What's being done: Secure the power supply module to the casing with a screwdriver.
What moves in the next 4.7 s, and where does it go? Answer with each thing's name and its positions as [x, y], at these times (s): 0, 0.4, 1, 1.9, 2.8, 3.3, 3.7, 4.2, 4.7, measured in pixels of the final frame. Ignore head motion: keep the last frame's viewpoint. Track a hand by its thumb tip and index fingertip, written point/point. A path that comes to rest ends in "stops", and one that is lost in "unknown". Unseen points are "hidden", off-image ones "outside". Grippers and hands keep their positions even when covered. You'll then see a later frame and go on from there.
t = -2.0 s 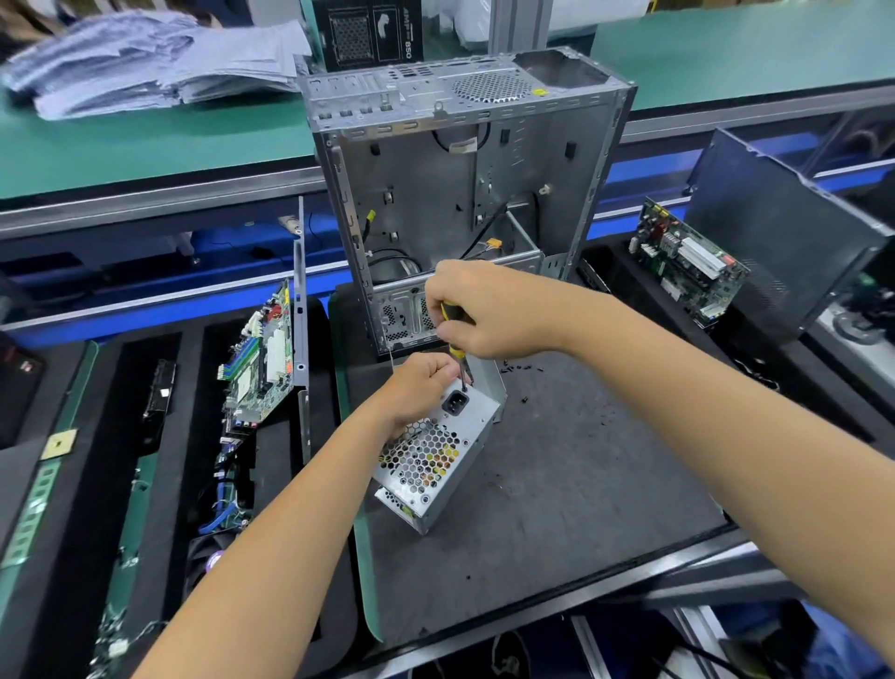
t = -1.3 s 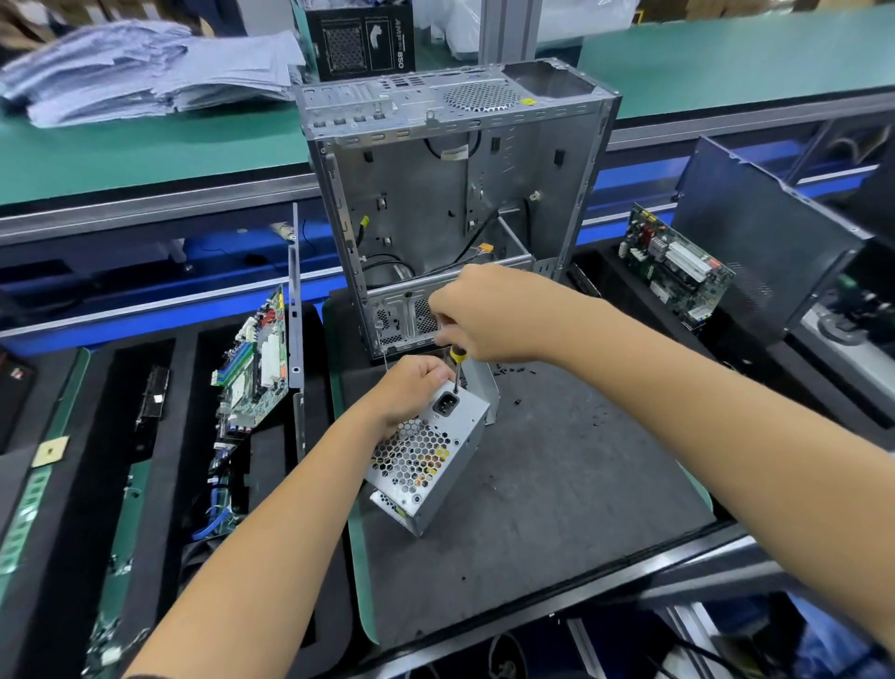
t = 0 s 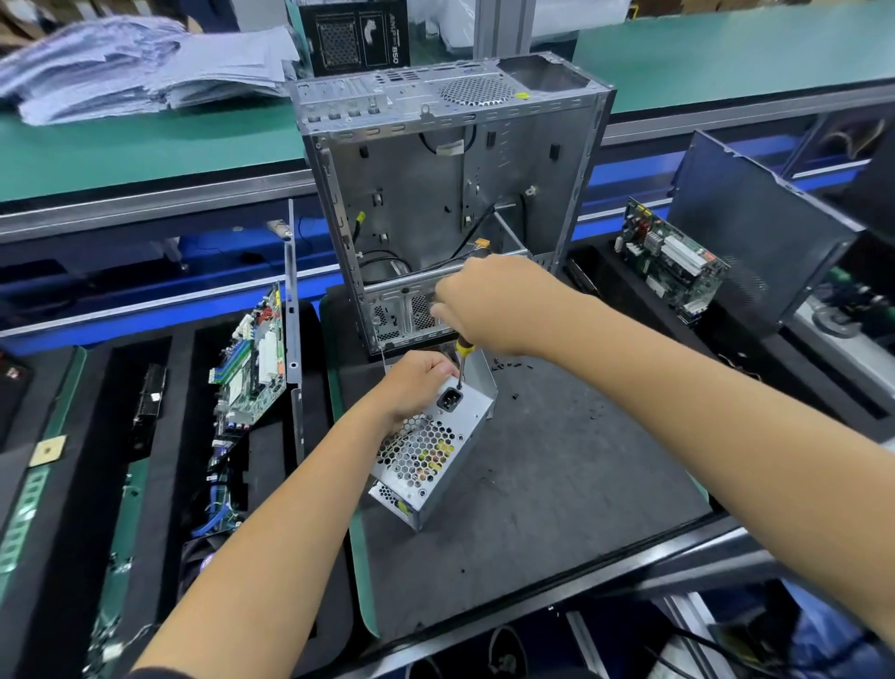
yellow and black screwdriver: [463, 346] [460, 347] [463, 340] [465, 344] [463, 345] [466, 344] [462, 337] [486, 277] [500, 334]
left hand: [446, 362]/[451, 384] [447, 361]/[456, 383] [450, 361]/[458, 382] [451, 362]/[456, 385] [446, 362]/[456, 385] [451, 361]/[459, 382] [447, 363]/[454, 387] [445, 360]/[458, 378] [446, 360]/[471, 367]
right hand: [438, 301]/[464, 301] [441, 313]/[463, 310] [475, 314]/[474, 322] [432, 297]/[479, 306] [461, 331]/[465, 323] [456, 315]/[481, 319] [461, 329]/[457, 327] [460, 249]/[474, 266] [518, 344]/[519, 341]

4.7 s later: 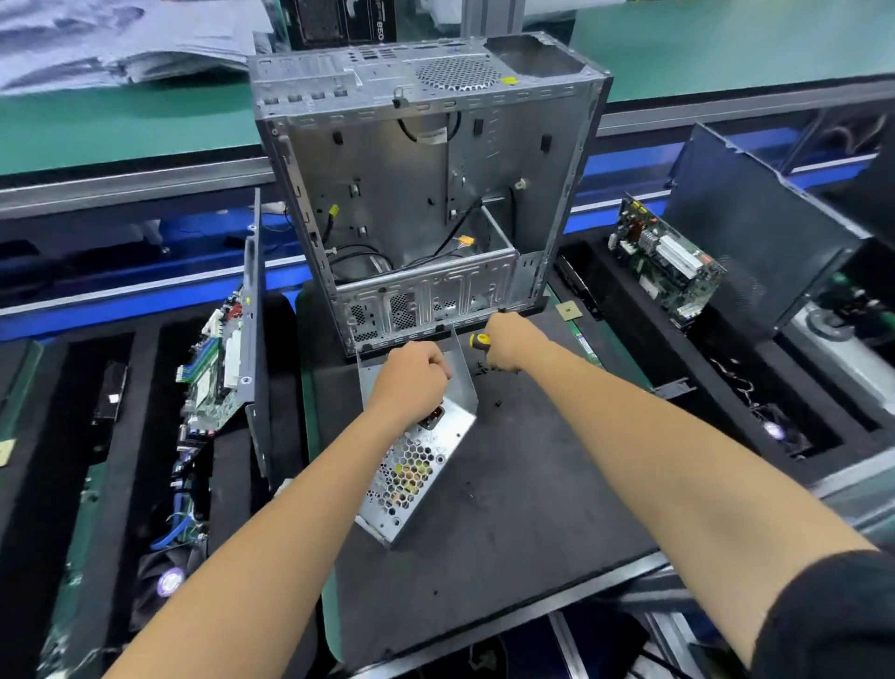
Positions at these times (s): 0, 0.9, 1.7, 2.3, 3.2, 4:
yellow and black screwdriver: [482, 340] [486, 333] [466, 324] [452, 266] [458, 263] [461, 293]
small black screw: hidden hidden [428, 341] [425, 350] [427, 345] [431, 391]
left hand: [422, 370]/[449, 378] [416, 364]/[437, 364] [437, 349]/[433, 350] [421, 346]/[432, 353] [423, 342]/[432, 351] [406, 331]/[425, 355]
right hand: [502, 350]/[502, 348] [496, 346]/[502, 344] [431, 342]/[444, 344] [438, 241]/[455, 247] [437, 240]/[466, 249] [438, 277]/[463, 284]

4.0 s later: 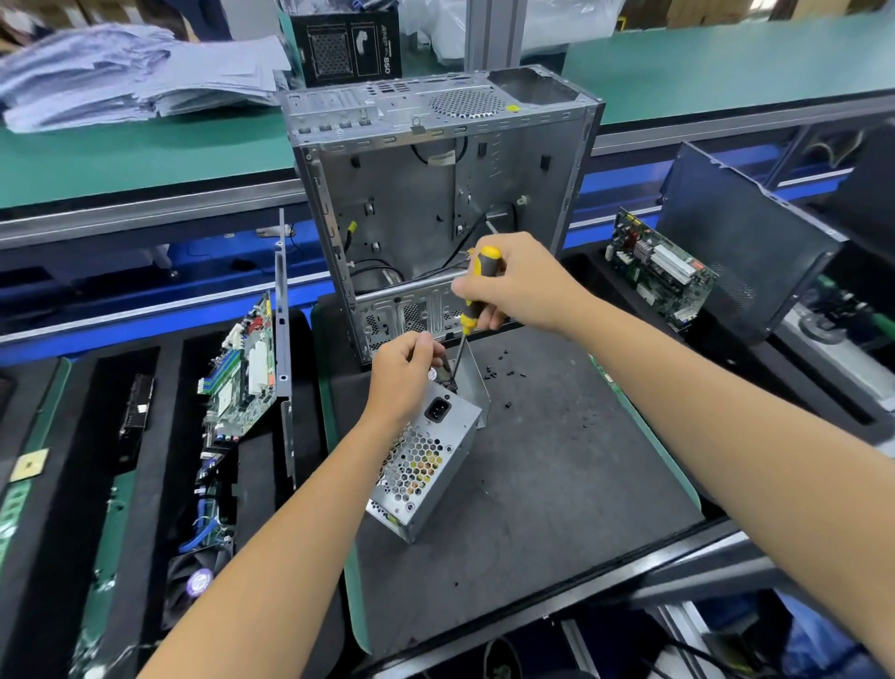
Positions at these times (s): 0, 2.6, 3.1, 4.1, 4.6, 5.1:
yellow and black screwdriver: [477, 294] [439, 394] [446, 397] [447, 407] [450, 391] [441, 389]
left hand: [423, 334]/[442, 355] [450, 388]/[436, 394] [442, 392]/[435, 397] [447, 397]/[442, 392] [448, 397]/[432, 404] [443, 398]/[434, 401]
right hand: [456, 280]/[478, 286] [409, 354]/[451, 350] [422, 361]/[454, 354] [419, 355]/[458, 365] [458, 387]/[449, 373] [451, 379]/[437, 368]

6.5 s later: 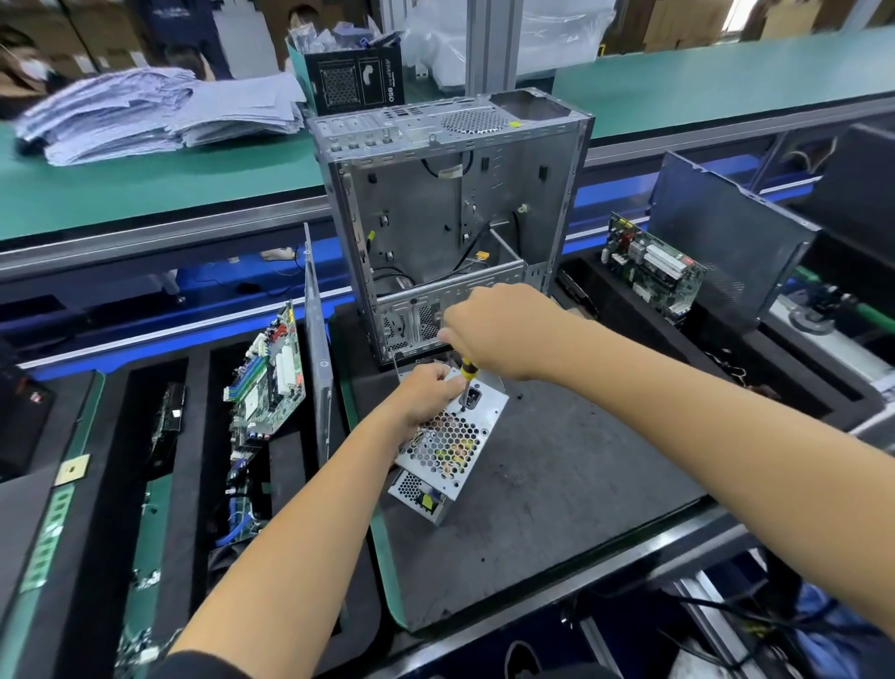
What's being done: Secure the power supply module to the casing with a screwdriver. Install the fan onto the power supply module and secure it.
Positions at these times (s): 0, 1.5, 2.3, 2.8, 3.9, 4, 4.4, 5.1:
yellow and black screwdriver: [468, 370] [522, 299] [522, 334] [529, 337] [438, 397] [441, 401] [388, 392] [389, 433]
silver power supply module: [449, 444] [451, 443] [463, 450] [480, 482] [453, 469] [453, 472] [478, 477] [471, 479]
left hand: [463, 381]/[452, 385] [484, 370]/[488, 373] [511, 399]/[481, 401] [538, 442]/[508, 419] [542, 452]/[531, 440] [542, 456]/[532, 445] [459, 450]/[453, 455] [393, 477]/[376, 454]
right hand: [448, 326]/[473, 333] [522, 311]/[539, 303] [530, 350]/[538, 335] [538, 355]/[545, 345] [452, 407]/[455, 388] [457, 406]/[457, 388] [400, 390]/[408, 389] [412, 439]/[408, 431]

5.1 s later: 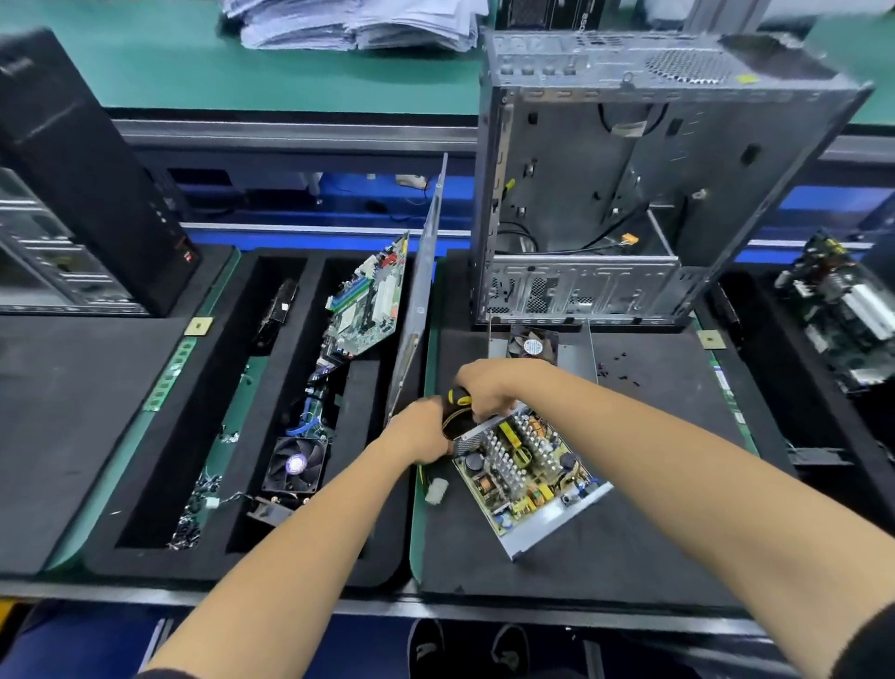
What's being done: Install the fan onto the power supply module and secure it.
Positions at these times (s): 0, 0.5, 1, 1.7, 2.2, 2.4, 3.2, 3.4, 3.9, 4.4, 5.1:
yellow and black screwdriver: [460, 398] [490, 360] [583, 309] [584, 301] [574, 301] [593, 287] [570, 324] [578, 318] [596, 302] [611, 315] [614, 307]
silver power supply module: [527, 476] [535, 477] [535, 477] [537, 464] stops
black square cooling fan: [531, 346] [531, 346] [531, 346] [531, 346] [531, 346] [545, 347] [547, 356] [554, 343] [548, 330] [568, 352] [543, 386]
left hand: [450, 441]/[441, 411] [487, 370]/[477, 372] [514, 342]/[503, 333] [513, 390]/[514, 397] [554, 375]/[533, 381] [538, 333]/[528, 340] [541, 351]/[544, 345] [555, 329]/[542, 332] [528, 300]/[537, 295] [522, 371]/[547, 340] [585, 363]/[561, 359]
right hand: [481, 412]/[480, 402] [493, 401]/[501, 372] [558, 318]/[579, 312] [564, 306]/[587, 313] [556, 303]/[572, 306] [593, 298]/[594, 299] [572, 333]/[587, 330] [585, 328]/[592, 326] [579, 321]/[593, 314] [592, 327]/[594, 332] [577, 314]/[603, 321]

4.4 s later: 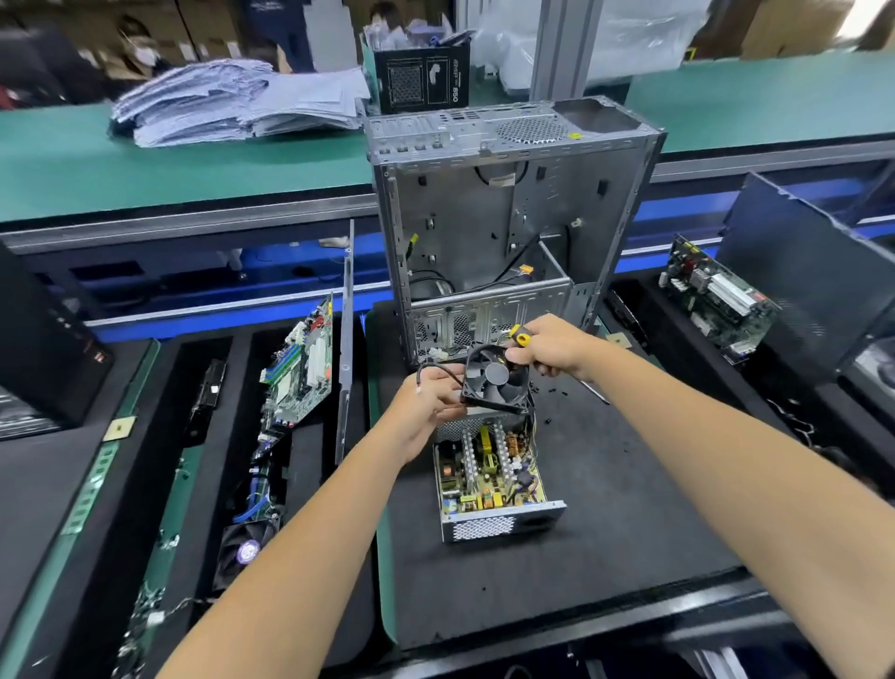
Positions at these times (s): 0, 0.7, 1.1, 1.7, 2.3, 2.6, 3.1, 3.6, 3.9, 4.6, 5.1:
yellow and black screwdriver: [523, 337] [519, 331] [510, 358] [535, 356] [519, 450] [514, 461] [515, 465] [497, 479] [501, 457] [492, 372] [548, 311]
silver power supply module: [489, 477] [489, 477] [489, 477] [489, 477] [489, 477] [489, 477] [489, 477] [494, 491] [504, 492] [494, 432] [493, 429]
black square cooling fan: [496, 377] [479, 413] [492, 407] [487, 411] [494, 490] [488, 499] [489, 503] [488, 502] [494, 513] [478, 420] [476, 419]
left hand: [454, 403]/[470, 370] [506, 384]/[486, 385] [517, 395]/[496, 365] [490, 401]/[476, 403] [496, 504]/[474, 481] [481, 494]/[484, 489] [481, 496]/[481, 496] [476, 530]/[475, 492] [484, 505]/[471, 475] [457, 390]/[460, 408] [450, 387]/[463, 403]
right hand: [509, 351]/[512, 355] [490, 343]/[513, 344] [491, 382]/[512, 382] [516, 388]/[537, 379] [523, 475]/[527, 465] [516, 485]/[512, 483] [527, 499]/[526, 478] [519, 524]/[507, 480] [521, 498]/[522, 464] [486, 389]/[510, 371] [546, 323]/[565, 321]

